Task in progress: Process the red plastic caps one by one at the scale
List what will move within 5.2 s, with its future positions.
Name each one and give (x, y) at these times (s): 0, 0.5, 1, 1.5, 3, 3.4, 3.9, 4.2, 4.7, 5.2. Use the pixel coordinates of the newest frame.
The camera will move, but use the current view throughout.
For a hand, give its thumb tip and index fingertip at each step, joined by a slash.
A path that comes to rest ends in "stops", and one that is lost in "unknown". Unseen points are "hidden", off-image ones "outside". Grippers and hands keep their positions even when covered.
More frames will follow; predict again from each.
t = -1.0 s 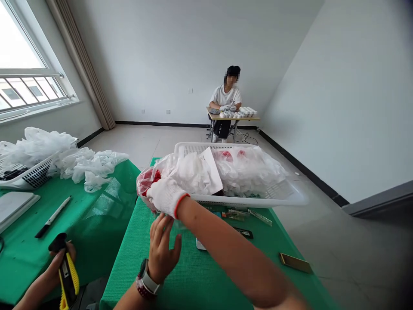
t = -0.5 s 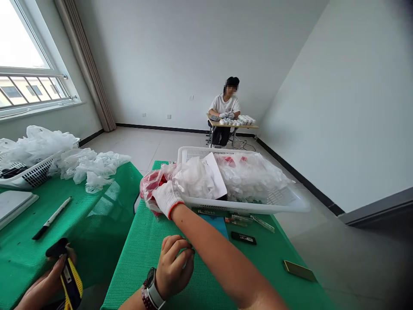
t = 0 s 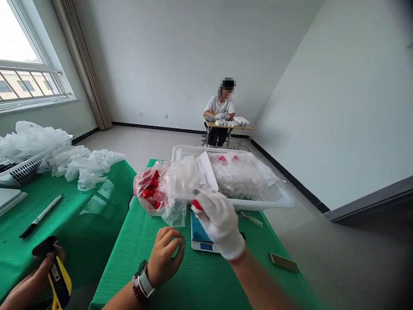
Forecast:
red plastic cap: (197, 205) (211, 224) (211, 224) (211, 224) (211, 224) (211, 224) (212, 224) (213, 222) (209, 224) (212, 231)
small black hand tool: (243, 235) (243, 235) (243, 235) (243, 235) (243, 235) (238, 236) (244, 231) (248, 231) stops
left hand: (181, 240)/(184, 245) (182, 233)/(184, 232) (189, 236)/(189, 232) (187, 236)/(191, 235) (187, 234)/(188, 232) (202, 233)/(204, 226) (214, 231)/(210, 225) (214, 223)/(213, 225) (206, 221)/(208, 227) (209, 224)/(208, 237)
right hand: (202, 214)/(199, 201) (232, 225)/(226, 212) (228, 228)/(219, 220) (233, 227)/(226, 222) (225, 231)/(224, 228) (227, 231)/(223, 225) (234, 228)/(231, 217) (235, 226)/(232, 219) stops

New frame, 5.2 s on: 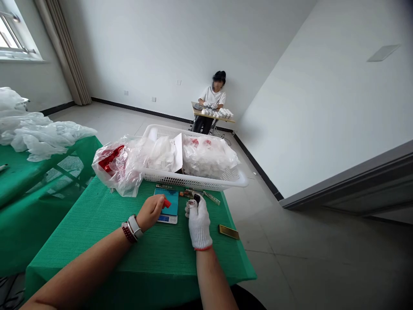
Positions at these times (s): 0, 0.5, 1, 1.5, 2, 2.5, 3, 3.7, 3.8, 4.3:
red plastic cap: (166, 203) (171, 197) (172, 198) (171, 197) (175, 199) stops
small black hand tool: (196, 199) (197, 200) (193, 201) (187, 196) (183, 201) stops
left hand: (164, 196)/(164, 208) (171, 201)/(173, 197) (172, 201)/(174, 198) (171, 201)/(172, 197) (175, 204)/(175, 200) (174, 203)/(175, 200) (175, 204)/(175, 200) (175, 206)/(174, 201) (174, 203)/(173, 200) (174, 202)/(176, 198)
right hand: (194, 201)/(193, 194) (195, 201)/(194, 195) (191, 202)/(188, 198) (190, 189)/(182, 195) (180, 193)/(180, 190) (178, 195)/(179, 190) (179, 194)/(180, 189) (179, 195)/(180, 189) (178, 195)/(180, 189) (186, 194)/(178, 192)

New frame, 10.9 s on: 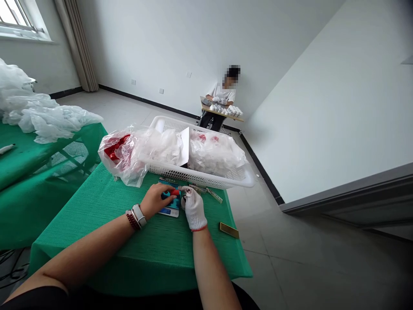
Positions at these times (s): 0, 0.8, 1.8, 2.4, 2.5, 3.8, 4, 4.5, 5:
small black hand tool: (183, 195) (184, 195) (184, 194) (183, 194) (184, 194) (192, 196) (193, 197) (192, 196) (188, 196)
right hand: (189, 189)/(180, 190) (189, 189)/(180, 189) (190, 188)/(181, 188) (190, 188)/(181, 189) (190, 188)/(180, 189) (202, 188)/(187, 198) (200, 187)/(187, 200) (198, 188)/(186, 199) (195, 188)/(185, 198)

